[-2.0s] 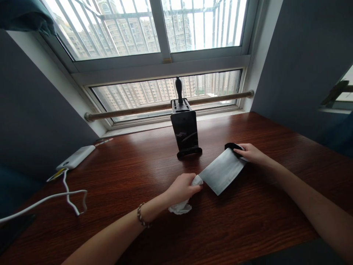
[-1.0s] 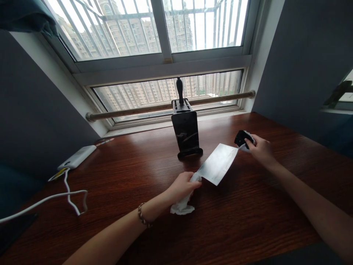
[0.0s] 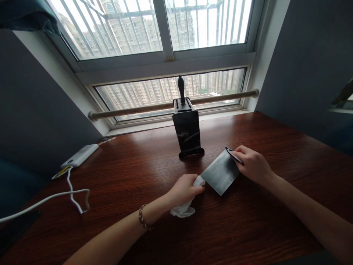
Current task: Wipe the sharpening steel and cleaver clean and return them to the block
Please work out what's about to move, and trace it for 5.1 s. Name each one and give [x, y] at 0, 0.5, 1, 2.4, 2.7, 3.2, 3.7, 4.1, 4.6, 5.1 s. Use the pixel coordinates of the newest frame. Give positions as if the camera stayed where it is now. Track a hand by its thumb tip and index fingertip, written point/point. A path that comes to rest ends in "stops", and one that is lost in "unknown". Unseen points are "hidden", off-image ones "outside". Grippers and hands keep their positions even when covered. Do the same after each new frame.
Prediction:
steel cleaver with tissue-wrapped handle: [216, 176] [217, 178] [217, 179] [220, 182] [221, 182] [218, 177] [217, 176] [218, 177] stops
black and white cloth: [234, 156] [219, 168] [214, 173] [232, 156] [238, 152] [244, 153] [218, 173] [220, 171] [223, 174] [240, 151]
right hand: [234, 159]/[230, 157] [222, 177]/[215, 172] [221, 186]/[210, 179] [237, 158]/[230, 156] [241, 154]/[240, 155] [246, 152]/[247, 156] [222, 181]/[213, 177] [222, 177]/[220, 175] [225, 181]/[225, 180] [240, 153]/[238, 150]

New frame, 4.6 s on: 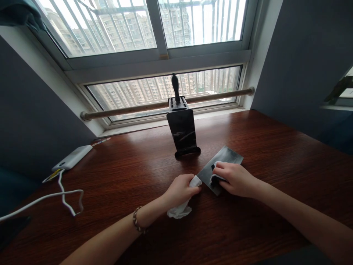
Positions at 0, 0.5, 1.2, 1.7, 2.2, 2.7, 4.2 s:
black and white cloth: [218, 173] [234, 150] [221, 161] [213, 175] [228, 164] [218, 175] [231, 153]
right hand: [220, 180]/[219, 179] [235, 151]/[233, 148] [222, 165]/[216, 161] [218, 183]/[208, 177] [229, 167]/[229, 166] [221, 181]/[218, 180] [233, 155]/[232, 154]

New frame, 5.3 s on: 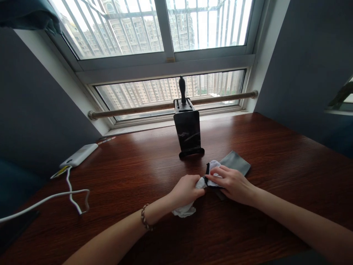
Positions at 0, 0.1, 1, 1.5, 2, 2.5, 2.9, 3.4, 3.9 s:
steel cleaver with tissue-wrapped handle: [220, 179] [220, 179] [222, 182] [223, 182] [220, 176] [218, 172] stops
black and white cloth: [213, 173] [213, 173] [231, 157] [239, 153] [246, 157] [248, 157] [250, 150] [215, 175] [215, 175]
right hand: [221, 184]/[207, 177] [219, 185]/[205, 176] [235, 158]/[232, 158] [240, 152]/[241, 155] [241, 151]/[239, 154] [240, 150]/[240, 154] [248, 144]/[248, 146] [221, 179]/[211, 178] [213, 188]/[211, 187]

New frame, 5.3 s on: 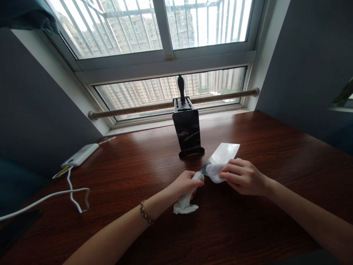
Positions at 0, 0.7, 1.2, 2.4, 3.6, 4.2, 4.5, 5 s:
black and white cloth: [216, 172] [240, 162] [233, 182] [221, 187] [222, 188] [222, 188] [224, 185] [225, 181]
right hand: [227, 178]/[221, 177] [245, 150]/[242, 148] [229, 162]/[226, 164] [235, 152]/[218, 159] [234, 152]/[218, 153] [233, 152]/[218, 153] [237, 150]/[221, 151] [240, 148]/[224, 149]

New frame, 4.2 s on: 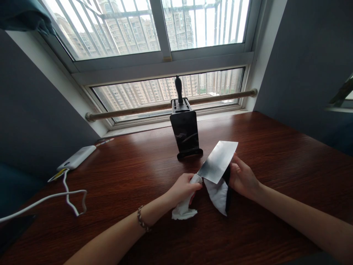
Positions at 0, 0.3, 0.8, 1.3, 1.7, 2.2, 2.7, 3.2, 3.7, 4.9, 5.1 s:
black and white cloth: [220, 191] [222, 188] [223, 184] [229, 172] [222, 182] [222, 183] [231, 162] [224, 181] [228, 169] [225, 158] [225, 156]
right hand: [230, 154]/[215, 155] [235, 152]/[219, 153] [237, 150]/[222, 151] [244, 146]/[228, 147] [238, 149]/[222, 154] [236, 152]/[219, 155] [246, 144]/[231, 143] [238, 148]/[221, 155] [238, 148]/[225, 149] unknown

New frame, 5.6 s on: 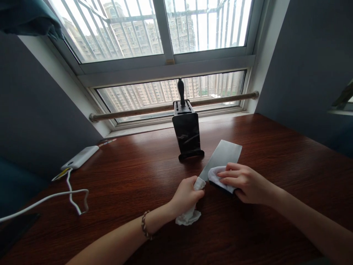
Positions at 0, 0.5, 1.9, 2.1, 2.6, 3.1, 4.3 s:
steel cleaver with tissue-wrapped handle: [217, 169] [217, 169] [218, 172] [219, 172] [212, 159] [205, 161] [199, 160]
black and white cloth: [221, 179] [255, 159] hidden [251, 157] [248, 155] [239, 169] [229, 165]
left hand: [202, 192]/[202, 190] [202, 191]/[202, 190] [202, 193]/[202, 192] [203, 194]/[202, 192] [190, 173]/[188, 171] [177, 165]/[176, 164] [177, 155]/[170, 150]
right hand: [235, 185]/[221, 186] [254, 147]/[246, 143] unknown

